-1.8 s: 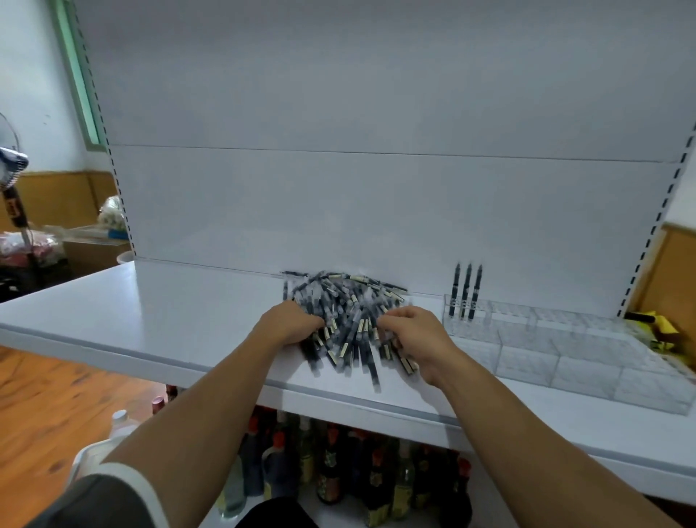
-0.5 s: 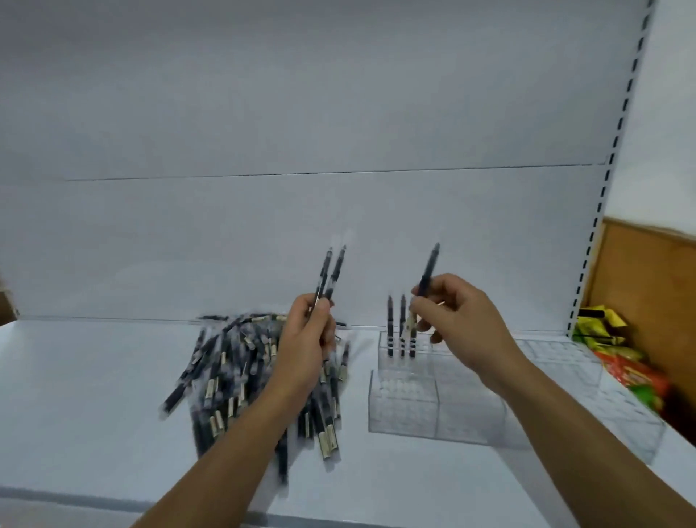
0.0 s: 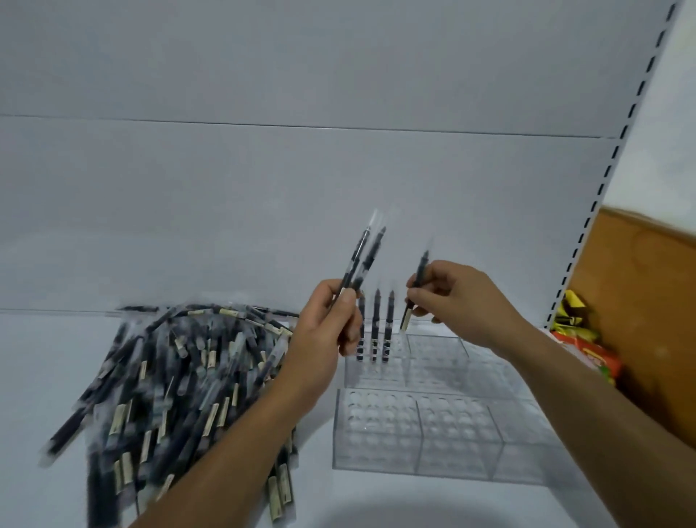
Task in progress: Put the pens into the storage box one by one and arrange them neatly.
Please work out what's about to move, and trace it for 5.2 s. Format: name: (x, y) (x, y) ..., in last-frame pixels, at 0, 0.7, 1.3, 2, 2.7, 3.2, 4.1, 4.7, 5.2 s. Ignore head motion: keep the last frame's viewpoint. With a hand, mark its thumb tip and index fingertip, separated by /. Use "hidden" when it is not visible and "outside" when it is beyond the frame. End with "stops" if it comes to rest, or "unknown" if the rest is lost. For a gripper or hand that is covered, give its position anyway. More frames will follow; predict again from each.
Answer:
black gel pen: (415, 288) (403, 326) stops
black gel pen: (364, 268) (395, 300) (442, 287) (417, 327) stops
black gel pen: (355, 259) (379, 296) (381, 296) (399, 308) (445, 296) (431, 328) stops
black gel pen: hidden hidden hidden hidden hidden hidden hidden (215, 521) (237, 453)
left hand: (351, 290)/(360, 302) (376, 323)/(387, 324) (375, 321)/(385, 317) (384, 326)/(395, 320) (395, 353)/(401, 346) (395, 350)/(403, 349) (149, 433)/(162, 407) (215, 440)/(192, 413) (211, 420)/(188, 413)
right hand: (410, 288)/(409, 287) (413, 304)/(407, 298) (445, 272)/(445, 279) (423, 301)/(422, 304) (447, 277)/(451, 285) (428, 323)/(436, 325) outside (233, 521)/(226, 519) (252, 473)/(250, 447)

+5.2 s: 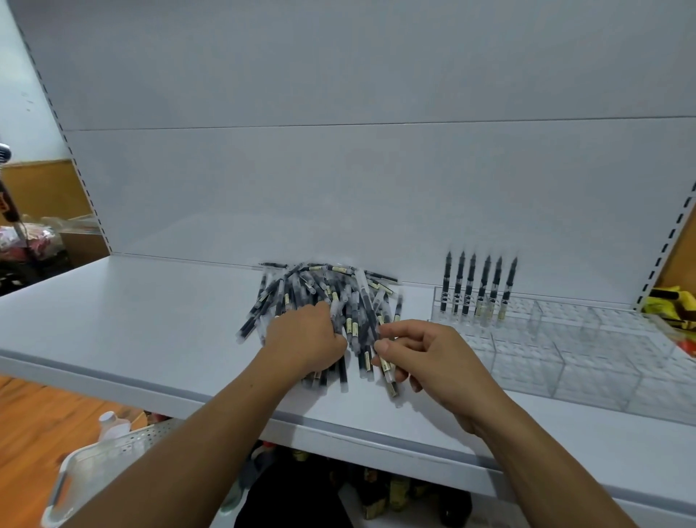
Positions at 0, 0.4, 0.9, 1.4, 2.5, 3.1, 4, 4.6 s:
black gel pen: (373, 321) (383, 311) (465, 274) (564, 246) (520, 289) stops
black gel pen: hidden hidden (390, 278) (500, 259) (515, 259) (554, 237) (534, 290) (533, 291)
black gel pen: hidden hidden (383, 289) (480, 280) (482, 275) (481, 277) (496, 279) (520, 274)
left hand: (338, 327)/(324, 321) (327, 310)/(323, 313) (395, 271)/(388, 258) (492, 264)/(507, 263) (498, 268)/(506, 257) (493, 262)/(503, 262) (503, 277)/(509, 266) (518, 284)/(522, 274)
right hand: (377, 342)/(374, 331) (386, 334)/(385, 319) (462, 298)/(464, 290) (554, 256)/(559, 246) (528, 280)/(525, 275) (570, 228)/(560, 228) (529, 273)/(534, 274) (535, 254)/(535, 259)

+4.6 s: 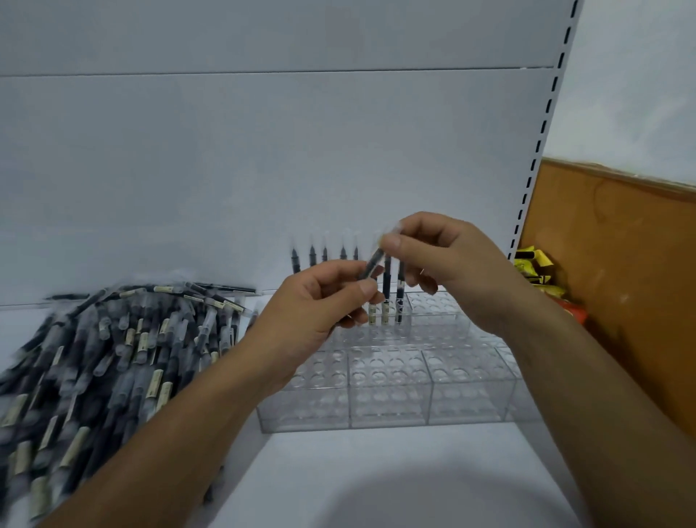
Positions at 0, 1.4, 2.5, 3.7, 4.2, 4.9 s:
black gel pen: (368, 272) (416, 283) stops
black gel pen: hidden hidden (176, 463) (156, 412) (157, 409) (321, 296)
left hand: (371, 285)/(376, 269) (391, 340)/(380, 300) outside (62, 347)/(46, 363) (58, 355)/(53, 367) (265, 246)/(283, 239)
right hand: (384, 241)/(387, 247) (406, 247)/(417, 252) (159, 503)/(156, 464) (172, 479)/(156, 448) (181, 471)/(169, 445) (317, 369)/(320, 346)

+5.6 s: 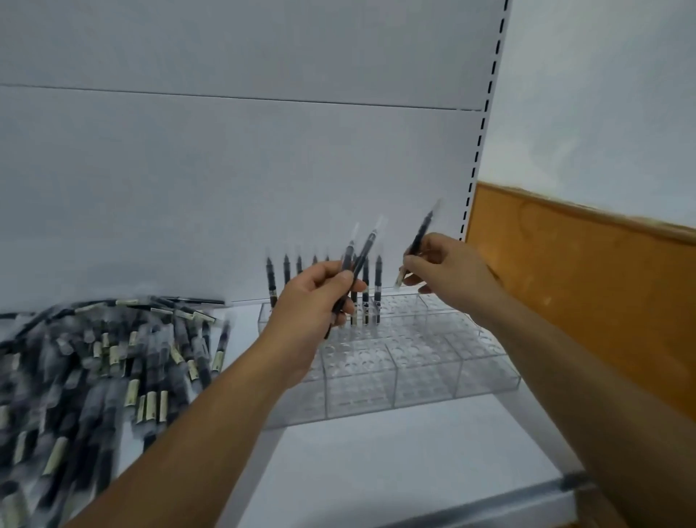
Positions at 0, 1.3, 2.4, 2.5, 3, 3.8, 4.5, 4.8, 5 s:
black gel pen: (418, 244) hidden (385, 285) stops
black gel pen: (360, 265) (384, 258) (413, 251) (406, 268) (396, 284) stops
black gel pen: (341, 281) (363, 271) (356, 274) (356, 274) (365, 280) (433, 258) (408, 283) stops
left hand: (346, 274)/(355, 268) (363, 276)/(378, 265) (358, 278)/(371, 269) (358, 279)/(372, 269) (367, 289)/(377, 277) (386, 334)/(376, 300) (386, 335)/(364, 296) stops
right hand: (408, 257)/(406, 257) (383, 273)/(374, 280) (408, 250)/(414, 252) (401, 265)/(410, 267) (389, 276)/(387, 274) (434, 241)/(438, 251) (401, 266)/(407, 272) (399, 264)/(406, 267) (398, 260)/(403, 260)

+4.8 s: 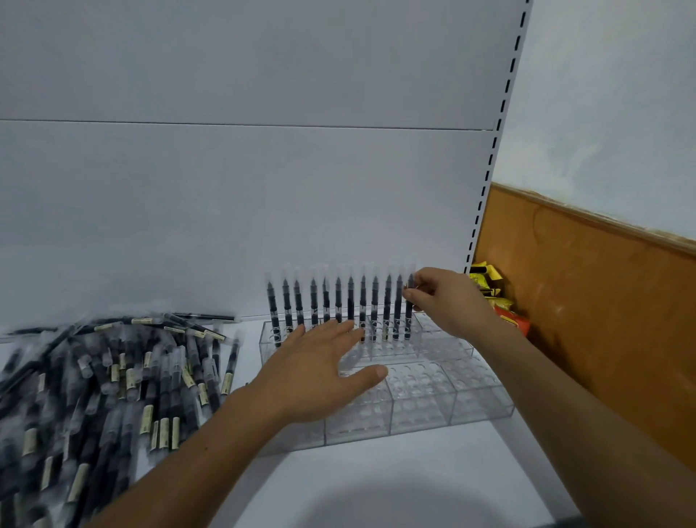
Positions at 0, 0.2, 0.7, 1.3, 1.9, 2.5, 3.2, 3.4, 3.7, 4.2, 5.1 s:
black gel pen: hidden hidden hidden hidden hidden hidden (60, 379) (57, 376) (1, 339) (144, 286) (449, 258)
black gel pen: hidden hidden hidden hidden hidden (7, 387) outside outside outside (156, 269) (380, 301)
black gel pen: hidden hidden hidden hidden hidden hidden outside outside outside (153, 339) (354, 325)
left hand: (384, 367)/(366, 321) (383, 367)/(366, 321) (391, 379)/(375, 326) (147, 381)/(135, 335) outside (24, 363)/(15, 351) outside outside outside/(8, 333) (170, 279)/(189, 263) (372, 315)/(383, 313)
right hand: (404, 288)/(411, 292) (403, 285)/(409, 283) (406, 294)/(414, 288) (193, 368)/(210, 336) (56, 450)/(89, 410) (57, 399)/(74, 386) (96, 364)/(103, 368) (107, 352)/(114, 357) (88, 344)/(100, 344) (193, 326)/(200, 329) (434, 275)/(441, 268)

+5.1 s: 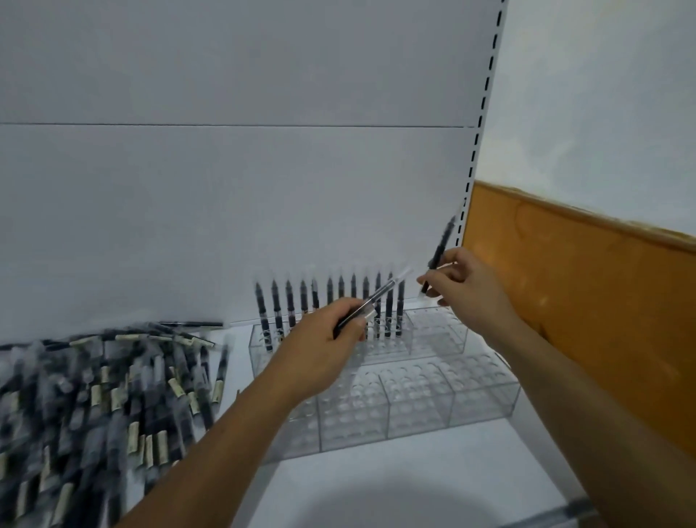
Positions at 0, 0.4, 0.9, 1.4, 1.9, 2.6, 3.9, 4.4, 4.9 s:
black gel pen: (438, 254) (424, 271) (409, 303) stops
black gel pen: (371, 299) (368, 303) (370, 304) (370, 305) (381, 295) (436, 271) (423, 302) stops
black gel pen: (346, 324) (343, 327) (346, 329) (346, 329) (351, 335) (351, 335) (436, 286) (448, 274) (436, 298)
left hand: (364, 314)/(374, 311) (364, 316)/(374, 313) (363, 319)/(374, 318) (365, 319)/(374, 317) (374, 328)/(380, 317) (372, 330)/(379, 326) (386, 347)/(382, 317) stops
right hand: (423, 271)/(430, 264) (414, 282)/(417, 277) (406, 291)/(411, 296) (414, 281)/(410, 286) (397, 275)/(393, 279) (439, 249)/(444, 251) (464, 246)/(463, 248) (461, 232)/(464, 234) (430, 281)/(437, 278)

